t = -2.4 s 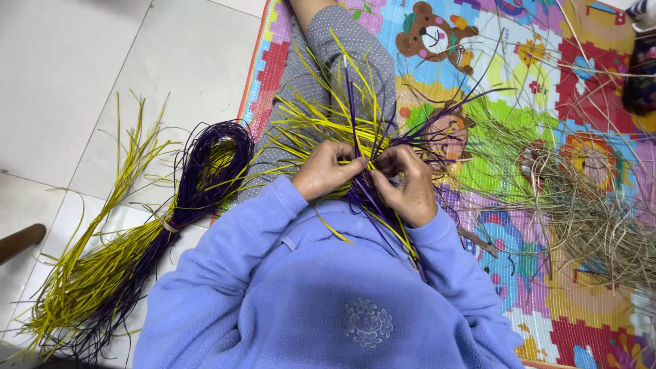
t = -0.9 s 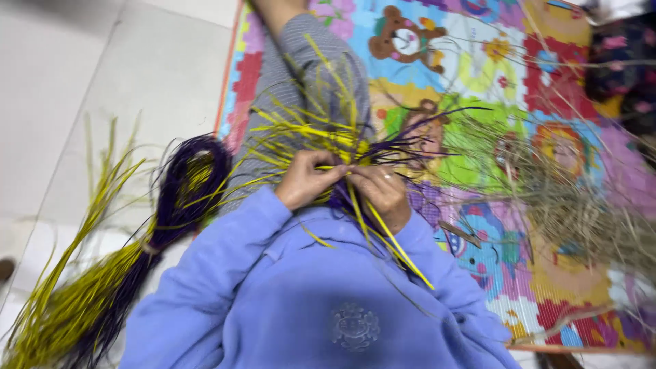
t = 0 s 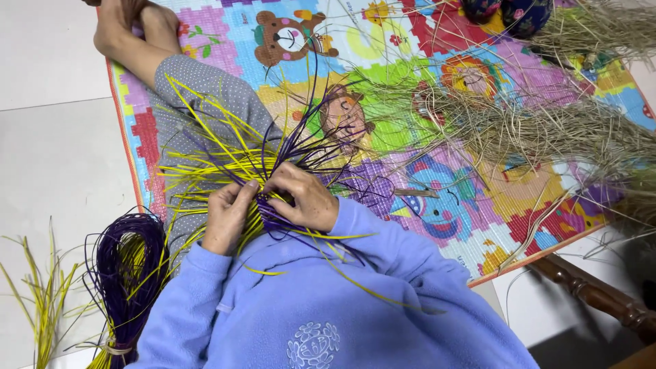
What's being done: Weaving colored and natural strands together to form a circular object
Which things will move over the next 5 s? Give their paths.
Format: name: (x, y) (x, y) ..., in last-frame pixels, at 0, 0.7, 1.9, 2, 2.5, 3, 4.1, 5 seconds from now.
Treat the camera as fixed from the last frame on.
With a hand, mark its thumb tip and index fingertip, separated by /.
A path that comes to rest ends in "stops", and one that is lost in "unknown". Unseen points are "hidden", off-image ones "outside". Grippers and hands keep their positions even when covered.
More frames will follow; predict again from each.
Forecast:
yellow and purple woven piece: (262, 190) (266, 193) (259, 192) (259, 192) (272, 189) (276, 193) (281, 186) (274, 189)
left hand: (252, 184)/(256, 195) (249, 201)/(249, 197) (252, 208)/(255, 206) (254, 208)/(257, 206) (263, 199)/(267, 200) (277, 207)/(273, 202) (275, 203)/(270, 202) (264, 194)/(262, 200)
right hand: (271, 202)/(268, 191) (277, 201)/(273, 188) (255, 194)/(256, 192) (257, 198)/(252, 188) (278, 207)/(270, 207) (271, 185)/(266, 184) (278, 192)/(267, 194) (269, 238)/(279, 223)

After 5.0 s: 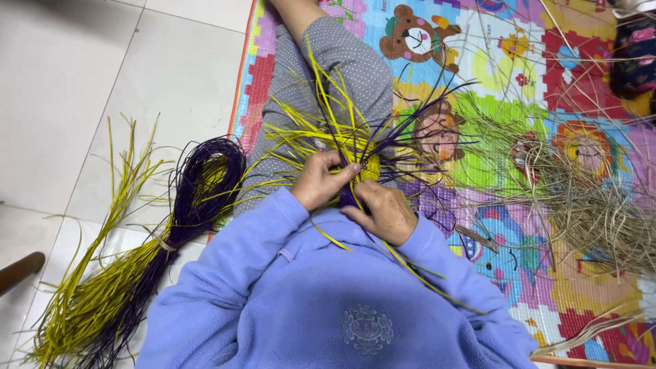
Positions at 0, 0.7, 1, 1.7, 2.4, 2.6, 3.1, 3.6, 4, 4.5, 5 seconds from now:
yellow and purple woven piece: (359, 169) (355, 158) (361, 155) stops
tied bundle of yellow and purple strands: (166, 246) (166, 246) (172, 248) (178, 243) stops
left hand: (356, 169)/(352, 173) (318, 160)/(322, 152) (218, 161)/(218, 181) (227, 210)/(232, 198) (228, 218)/(231, 214) (226, 218)/(229, 213) (226, 225)/(229, 221) (228, 220)/(230, 218) (235, 221)/(236, 219) (226, 214)/(224, 214) (227, 217)/(230, 218)
right hand: (345, 210)/(359, 200) (500, 249)/(478, 213) (505, 202)/(506, 196) (288, 246)/(275, 227) (247, 210)/(244, 205) (242, 211)/(237, 206) (254, 205)/(250, 200) (235, 222)/(231, 214) (232, 218)/(227, 208) (234, 233)/(225, 241) (243, 210)/(235, 199)

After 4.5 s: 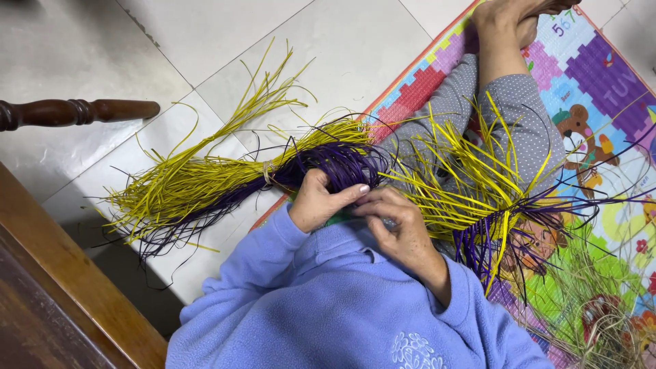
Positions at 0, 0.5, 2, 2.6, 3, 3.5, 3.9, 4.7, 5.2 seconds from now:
left hand: (364, 192)/(360, 189) (354, 191)/(356, 194) (360, 188)/(362, 187) (364, 190)/(367, 181) (355, 182)/(356, 183) (356, 181)/(356, 180) (359, 186)/(356, 183) (361, 187)/(359, 181) (357, 174)/(355, 178)
right hand: (364, 213)/(353, 215) (374, 195)/(373, 182) (379, 202)/(380, 201) (365, 209)/(361, 202) (380, 197)/(380, 190) (376, 198)/(375, 186) (373, 190)/(369, 177) (362, 195)/(367, 191) (364, 195)/(371, 189)

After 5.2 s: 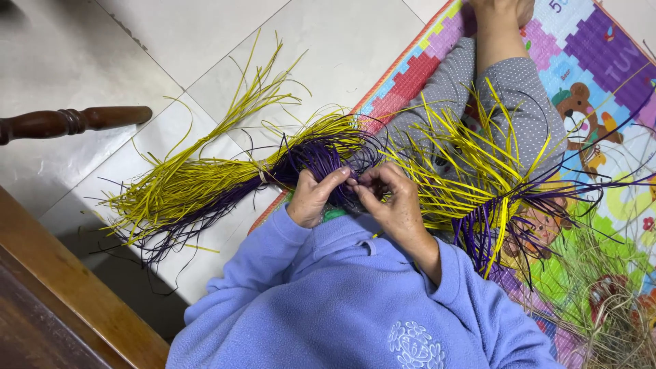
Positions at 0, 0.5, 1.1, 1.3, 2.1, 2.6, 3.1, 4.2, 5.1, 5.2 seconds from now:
tied bundle of yellow and purple strands: (262, 175) (260, 176) (257, 172) (256, 172) (211, 154) stops
single purple strand: hidden hidden (357, 180) (358, 183) (552, 322) (647, 359) hidden (570, 312) (502, 239) (505, 238)
small flat knife blade: hidden hidden hidden hidden hidden (586, 359) (546, 326) outside (551, 216) (573, 209)
left hand: (349, 169)/(348, 173) (351, 174)/(349, 170) (337, 160)/(340, 156) (338, 161)/(345, 159) (457, 238)/(483, 212) (469, 240)/(465, 237) (473, 229)/(475, 232) (502, 240)/(511, 232) (482, 251)/(477, 257) (482, 252)/(479, 259)
right hand: (357, 190)/(364, 184) (355, 192)/(358, 186) (357, 193)/(358, 189) (358, 193)/(358, 191) (568, 340)/(595, 347) outside (578, 328)/(584, 328) outside (544, 201)/(534, 225) (572, 189)/(552, 225)

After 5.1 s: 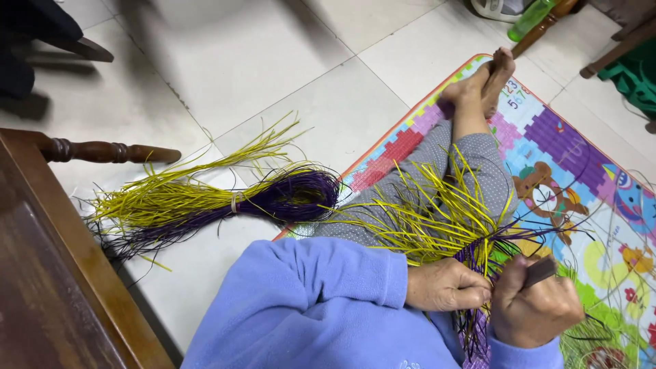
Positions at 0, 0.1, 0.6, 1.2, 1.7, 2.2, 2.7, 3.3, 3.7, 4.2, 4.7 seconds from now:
single purple strand: (494, 289) (498, 289) (487, 308) (543, 295) (494, 288) (511, 307) (544, 285) (404, 278) (459, 274) (486, 311) (525, 334)
small flat knife blade: (537, 273) (557, 268) hidden hidden (524, 330) (504, 337) outside hidden hidden hidden hidden
left hand: (476, 297)/(473, 305) (476, 299)/(475, 307) (437, 299)/(415, 299) (406, 275)/(389, 280) (488, 283)/(462, 290) (495, 297)/(459, 300) (472, 293)/(442, 293) (394, 268)/(373, 275) (432, 273)/(420, 283) (462, 308)/(449, 305) (512, 324)/(525, 315)
right hand: (527, 256)/(522, 279) (550, 247)/(540, 282) (478, 67)/(506, 53) (475, 63)/(501, 51) (485, 234)/(499, 219) (507, 297)/(517, 299) outside outside (524, 359)/outside (543, 323)/(525, 313) outside/(537, 361)

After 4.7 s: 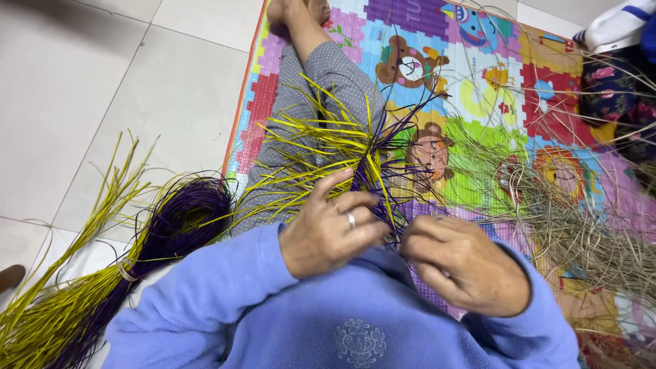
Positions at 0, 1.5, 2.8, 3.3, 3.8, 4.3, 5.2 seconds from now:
yellow and purple woven piece: (364, 164) (328, 177) (332, 176) (338, 180) (341, 186) stops
single purple strand: (395, 238) (299, 174) hidden hidden hidden hidden hidden
left hand: (382, 237)/(386, 223) (263, 191)/(258, 195) (327, 163)/(318, 170) (332, 173)/(325, 180) (337, 179)/(333, 180) stops
right hand: (422, 259)/(413, 253) (344, 166)/(348, 162) (343, 163)/(348, 160) (342, 190)/(349, 187) (348, 178)/(347, 178) (357, 177)/(356, 170) (348, 194)/(345, 191)

